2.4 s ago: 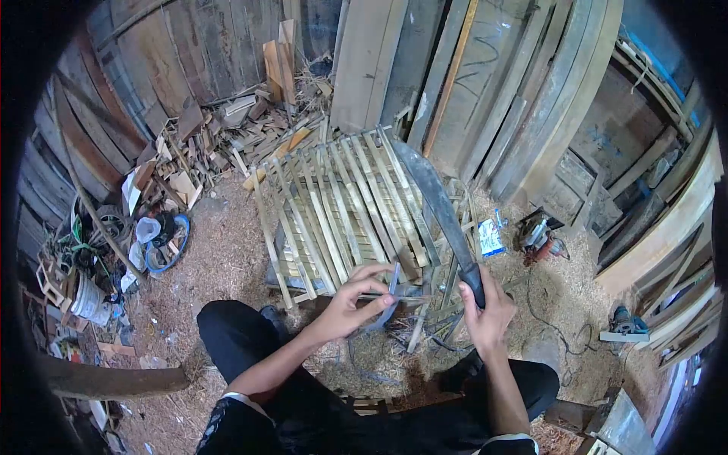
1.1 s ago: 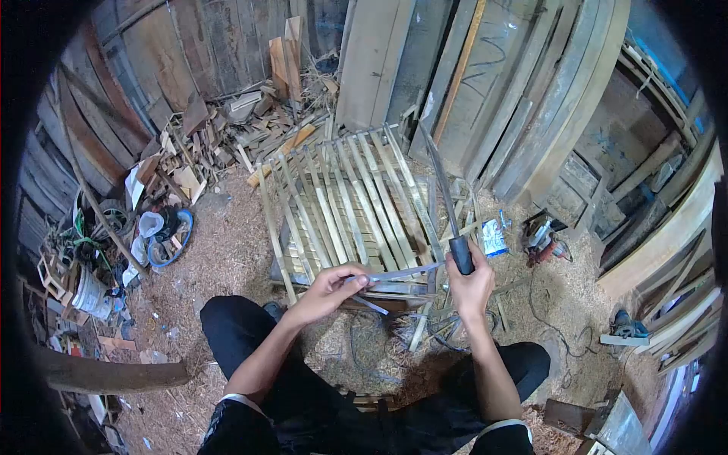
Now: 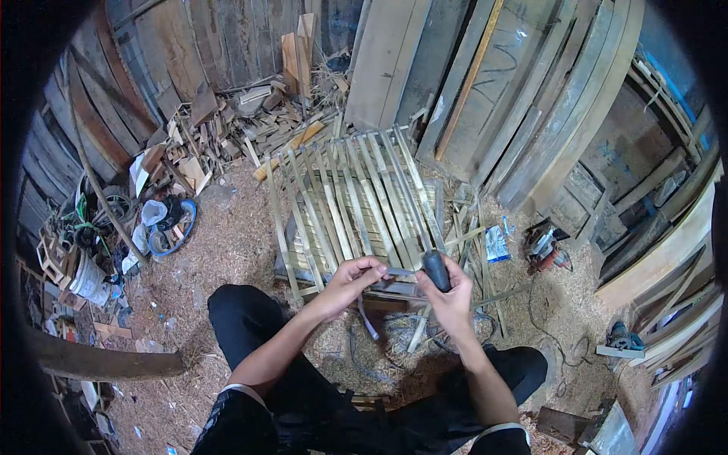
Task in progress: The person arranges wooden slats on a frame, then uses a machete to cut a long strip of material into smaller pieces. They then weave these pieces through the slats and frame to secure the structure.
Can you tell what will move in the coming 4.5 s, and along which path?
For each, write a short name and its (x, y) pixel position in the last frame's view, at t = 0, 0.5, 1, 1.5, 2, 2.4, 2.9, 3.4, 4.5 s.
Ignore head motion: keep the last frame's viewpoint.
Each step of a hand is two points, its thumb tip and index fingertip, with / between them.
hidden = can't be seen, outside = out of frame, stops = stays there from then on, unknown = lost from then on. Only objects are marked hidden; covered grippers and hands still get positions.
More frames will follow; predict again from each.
machete with black handle: (422, 222) (397, 219) (419, 209) (403, 214) (405, 205) (418, 199) (419, 200) (413, 225) (393, 267)
grey binding strip: (384, 274) (391, 287) (355, 267) (358, 267) (391, 296) (398, 294) (370, 271) (314, 246) (328, 242)
left hand: (383, 270)/(390, 274) (374, 265)/(387, 263) (320, 229)/(325, 233) (344, 242)/(346, 252) (392, 280)/(399, 285) (396, 290)/(403, 290) (362, 249)/(371, 254) (292, 219)/(297, 218) (323, 231)/(313, 222)
right hand: (417, 272)/(423, 258) (411, 281)/(413, 267) (423, 273)/(428, 268) (411, 275)/(416, 275) (405, 281)/(410, 267) (413, 279)/(419, 264) (413, 273)/(418, 264) (417, 279)/(427, 263) (439, 316)/(447, 294)

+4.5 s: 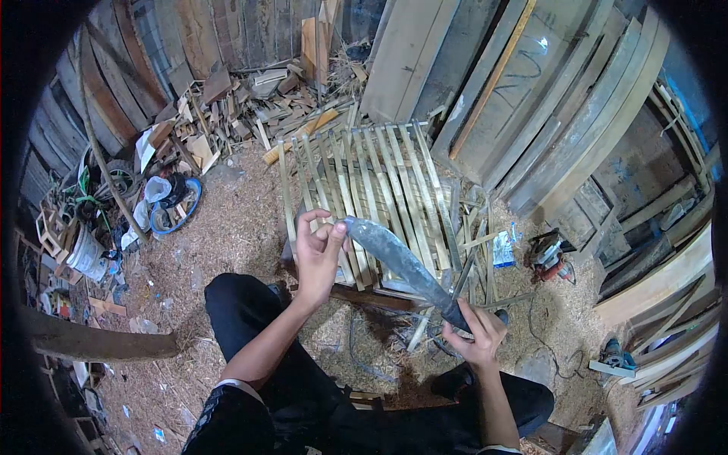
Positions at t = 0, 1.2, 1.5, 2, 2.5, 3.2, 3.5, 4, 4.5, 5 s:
machete with black handle: (407, 267) (393, 264) (394, 253) (394, 251) (402, 262) (489, 256) (484, 283) (475, 294) (462, 297) (462, 297)
grey binding strip: (345, 237) (377, 259) (379, 248) (391, 265) (378, 262) (407, 291) (445, 290) (445, 292) (421, 282) (383, 263)
grey binding strip: hidden hidden hidden hidden hidden hidden hidden hidden (413, 277) (372, 263)
left hand: (340, 225)/(330, 214) (381, 264)/(380, 278) (378, 262)/(385, 272) (386, 275)/(385, 283) (364, 270)/(365, 282) (415, 287)/(408, 311) (444, 296)/(439, 315) (441, 297)/(444, 308) (418, 290)/(428, 291) (380, 268)/(389, 267)
right hand: (450, 321)/(461, 300) (444, 313)/(456, 294) (446, 306)/(458, 286) (447, 302)/(461, 280) (457, 307)/(470, 286) (483, 310)/(500, 302) (476, 319)/(491, 307) (472, 315)/(487, 299) (425, 313)/(432, 298) (376, 294)/(382, 284)

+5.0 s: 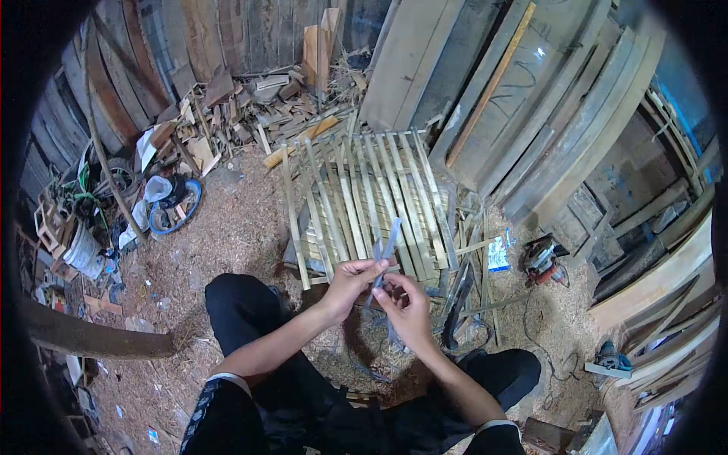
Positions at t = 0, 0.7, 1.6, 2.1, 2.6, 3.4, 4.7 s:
grey binding strip: (386, 259) (411, 253) (381, 280) (340, 297) (314, 285) (301, 280) (310, 285)
grey binding strip: (375, 259) (342, 249) (332, 239) hidden hidden hidden hidden
left hand: (383, 264)/(391, 264) (330, 226)/(342, 229) (305, 226)/(311, 218) (324, 299)/(333, 289) (279, 270)/(286, 276) (295, 272)/(265, 258) (310, 296)/(309, 289)
right hand: (379, 289)/(384, 280) (413, 259)/(414, 256) (385, 282)/(380, 289) (357, 300)/(355, 304) (343, 295)/(345, 294) (334, 296)/(335, 290) (331, 301)/(319, 285)

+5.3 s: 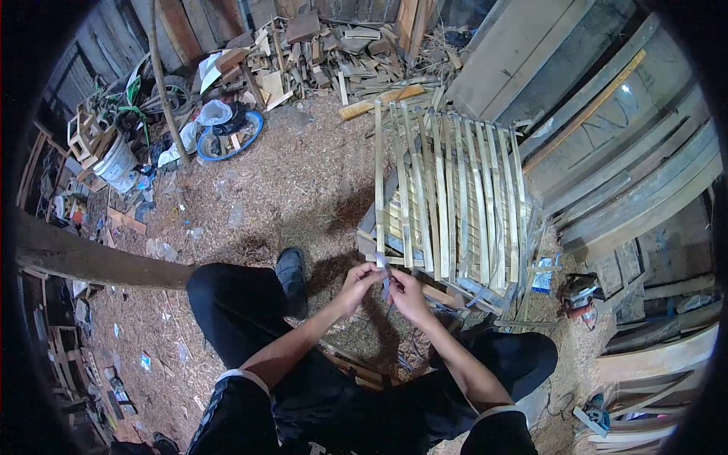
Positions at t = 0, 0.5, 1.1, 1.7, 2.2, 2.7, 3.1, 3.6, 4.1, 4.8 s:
grey binding strip: (383, 271) (382, 267) (383, 265) (383, 263) (384, 262) (387, 259) (385, 252) (383, 258) (384, 259) (386, 245)
left hand: (382, 270)/(386, 269) (381, 271)/(384, 269) (368, 265)/(374, 260) (363, 254)/(367, 247) (364, 252)/(363, 247) (374, 249)/(370, 246) (378, 245)/(376, 244) (374, 235)/(375, 239) (373, 233)/(372, 238) (383, 245)/(382, 240)
right hand: (389, 282)/(382, 269) (393, 278)/(388, 280) (399, 277)/(403, 279) (404, 277)/(411, 280) (407, 279)/(412, 279) (406, 261)/(410, 261) (402, 246)/(397, 251) (396, 259)/(391, 252) (397, 258)/(391, 264) (397, 245)/(390, 239)

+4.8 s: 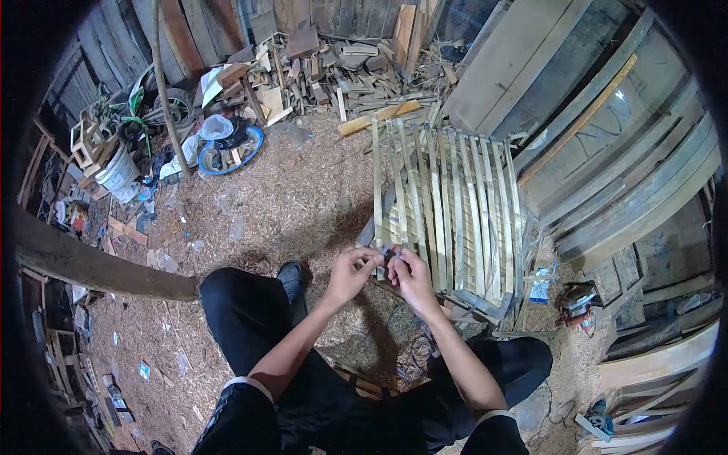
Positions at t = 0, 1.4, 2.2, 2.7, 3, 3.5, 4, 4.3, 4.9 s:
grey binding strip: (383, 258) (382, 263) (381, 264) (379, 269) (382, 272) stops
left hand: (380, 259)/(379, 254) (378, 267)/(377, 247) (379, 262)/(378, 237) (358, 251)/(344, 244) (363, 255)/(353, 243) (370, 271)/(370, 264) (379, 279)/(369, 269) (376, 275)/(372, 271) (373, 282)/(373, 277)
right hand: (394, 258)/(387, 252) (389, 271)/(386, 262) (389, 274)/(385, 268) (401, 286)/(396, 280) (403, 285)/(403, 280) (391, 285)/(394, 280) (392, 277)/(396, 274) (393, 279)/(395, 274) (392, 267)/(398, 268)

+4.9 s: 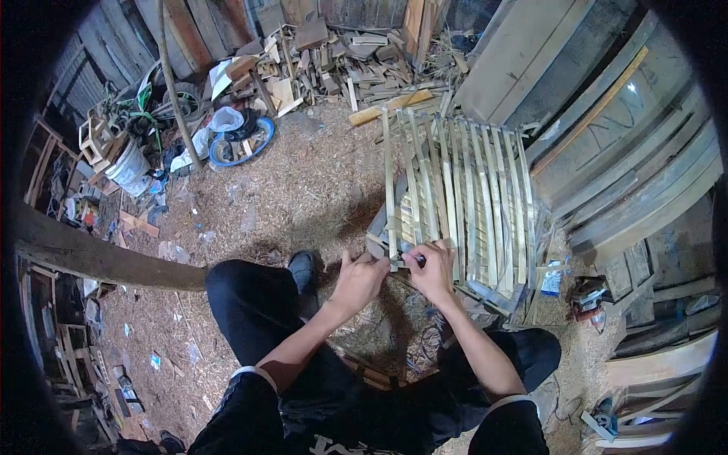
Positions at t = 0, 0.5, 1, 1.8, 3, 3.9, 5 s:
right hand: (403, 256)/(409, 257) (405, 252)/(413, 253) (406, 252)/(412, 254) (410, 254)/(414, 252) (412, 272)/(411, 261) (410, 265)/(407, 260) (403, 271)/(405, 268)

